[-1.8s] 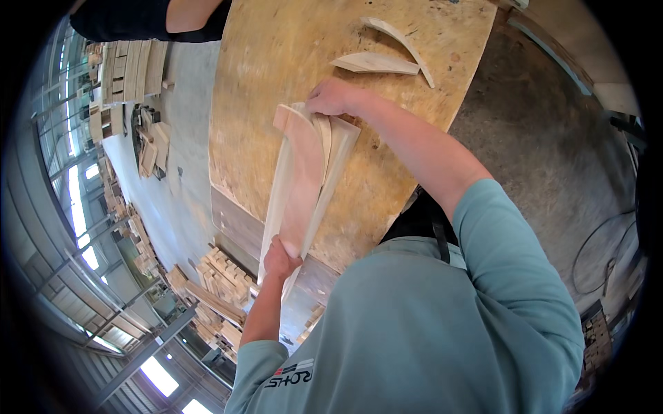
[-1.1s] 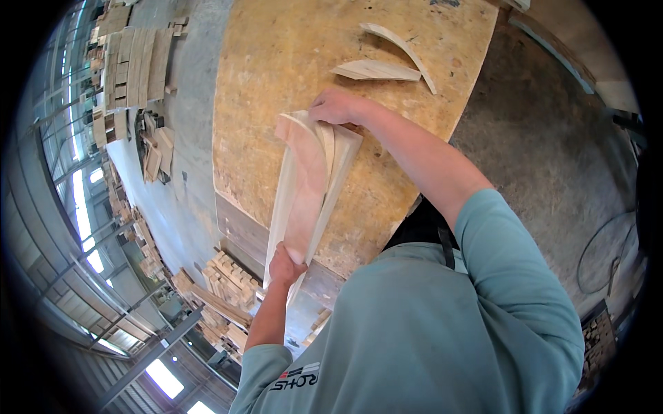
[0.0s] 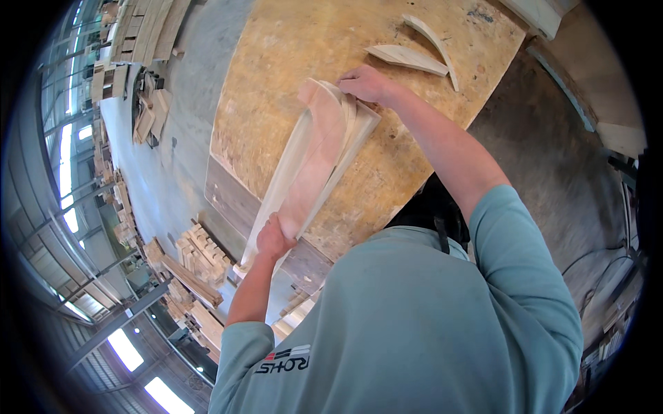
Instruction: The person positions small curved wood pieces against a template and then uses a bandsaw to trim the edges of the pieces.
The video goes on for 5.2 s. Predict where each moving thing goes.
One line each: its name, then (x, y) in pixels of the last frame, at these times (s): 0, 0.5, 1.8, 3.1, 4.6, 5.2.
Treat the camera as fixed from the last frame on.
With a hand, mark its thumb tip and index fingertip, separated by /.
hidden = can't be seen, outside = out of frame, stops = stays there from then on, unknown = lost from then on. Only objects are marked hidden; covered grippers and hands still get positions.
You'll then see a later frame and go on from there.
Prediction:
small curved tapered wood piece: (350, 114) (352, 116) (384, 89) (454, 188) hidden hidden
long pinkish curved template: (310, 180) (304, 184) (300, 196) (608, 206) stops
left hand: (293, 241)/(276, 217) (293, 238)/(277, 216) (295, 239)/(278, 217) (421, 203)/(422, 184) unknown
right hand: (343, 87)/(338, 88) (345, 89)/(343, 90) (396, 49)/(392, 40) (506, 168)/(502, 158) unknown

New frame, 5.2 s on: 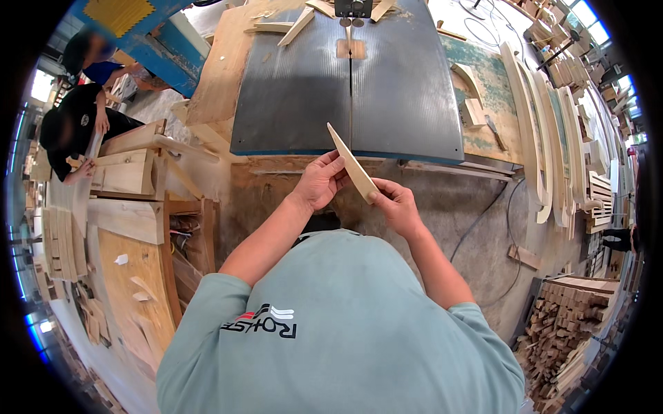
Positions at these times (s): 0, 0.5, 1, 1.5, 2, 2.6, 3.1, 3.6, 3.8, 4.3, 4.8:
small curved tapered wood piece: (352, 166) (357, 130) (362, 105) (356, 93) (358, 88) (358, 91) (358, 91) (357, 91) (329, 92) (285, 152) (292, 158)
left hand: (341, 157)/(348, 151) (351, 123)/(358, 121) (366, 115)/(364, 115) (359, 104)/(354, 105) (359, 101)/(355, 103) (358, 107)/(355, 110) (357, 105)/(355, 109) (358, 106)/(353, 109) (346, 106)/(350, 113) (295, 157)/(303, 164) (276, 189)/(278, 188)
right hand: (371, 196)/(367, 182) (370, 152)/(369, 147) (369, 120)/(368, 116) (363, 107)/(362, 104) (361, 111)/(367, 102) (358, 115)/(368, 106) (359, 115)/(368, 104) (360, 114)/(366, 103) (355, 111)/(353, 100) (311, 130)/(301, 130) (302, 139)/(289, 137)

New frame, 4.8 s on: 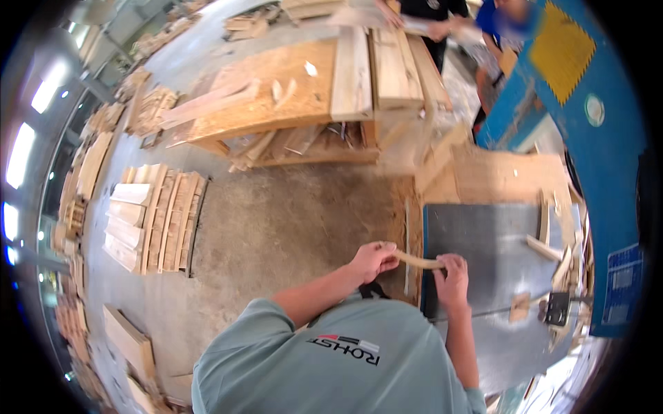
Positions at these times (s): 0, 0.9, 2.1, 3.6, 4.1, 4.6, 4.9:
small curved tapered wood piece: (418, 262) (279, 169) (252, 115) (411, 306) (474, 327) (481, 319) (485, 318)
left hand: (390, 247)/(391, 248) (258, 179)/(264, 183) (238, 124)/(242, 126) (404, 302)/(404, 306) (456, 336)/(448, 332) (468, 330)/(460, 325) (471, 330)/(463, 323)
right hand: (436, 271)/(438, 260) (298, 160)/(292, 156) (265, 103)/(262, 103) (377, 317)/(384, 317) (450, 339)/(453, 340) (464, 333)/(465, 333) (466, 331)/(466, 333)

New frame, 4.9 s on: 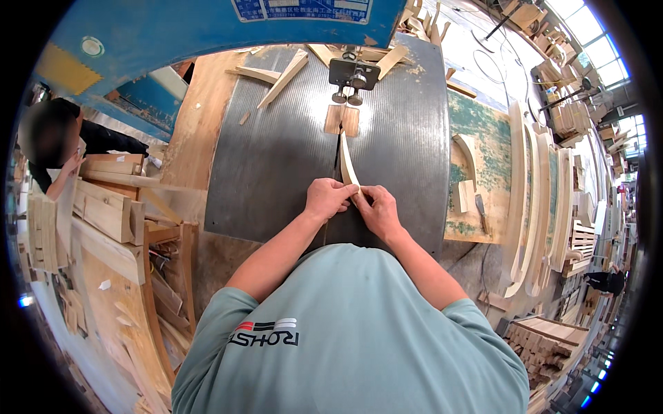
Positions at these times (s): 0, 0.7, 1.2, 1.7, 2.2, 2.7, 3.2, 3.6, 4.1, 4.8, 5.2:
small curved tapered wood piece: (347, 166) (345, 163) (344, 162) (348, 163) (348, 165) (353, 165) (366, 172) (364, 172) (364, 170) (372, 173) (365, 173)
left hand: (356, 186)/(348, 192) (352, 182)/(347, 189) (352, 181)/(347, 189) (355, 178)/(350, 186) (355, 180)/(348, 188) (360, 177)/(349, 182) (351, 189)/(349, 194) (340, 198)/(340, 201) (348, 197)/(347, 201) stops
right hand: (355, 193)/(360, 190) (351, 189)/(358, 188) (353, 190)/(359, 189) (360, 192)/(364, 190) (361, 196)/(364, 192) (364, 189)/(363, 188) (375, 199)/(379, 192) (372, 203)/(381, 193) (370, 198)/(378, 188) (377, 191)/(376, 189) (372, 195)/(374, 190)

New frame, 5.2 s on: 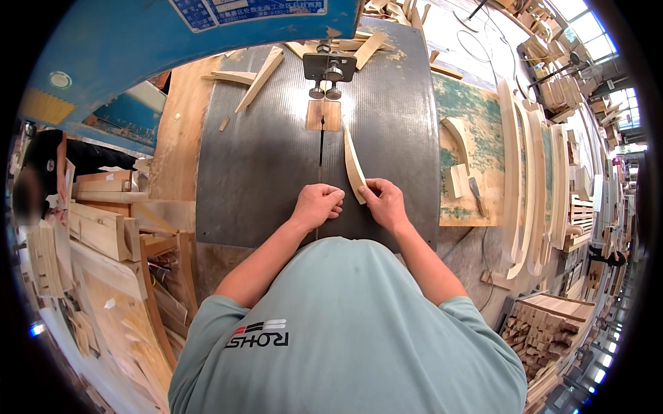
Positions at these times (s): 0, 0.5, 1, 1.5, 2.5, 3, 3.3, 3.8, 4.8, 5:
small curved tapered wood piece: (353, 167) (345, 166) (351, 167) (343, 170) (336, 166) (334, 166) (334, 164) stops
left hand: (342, 192)/(342, 196) (342, 185)/(340, 185) (348, 187)/(344, 183) (339, 190)/(338, 186) (340, 186)/(336, 191) (336, 184)/(332, 190) (336, 181)/(332, 188) (336, 180)/(332, 185) stops
right hand: (362, 188)/(364, 182) (353, 188)/(350, 186) (355, 188)/(346, 189) (351, 190)/(347, 183) (344, 192)/(346, 182) (343, 188)/(345, 183) (344, 184)/(344, 179) (344, 181)/(345, 177) stops

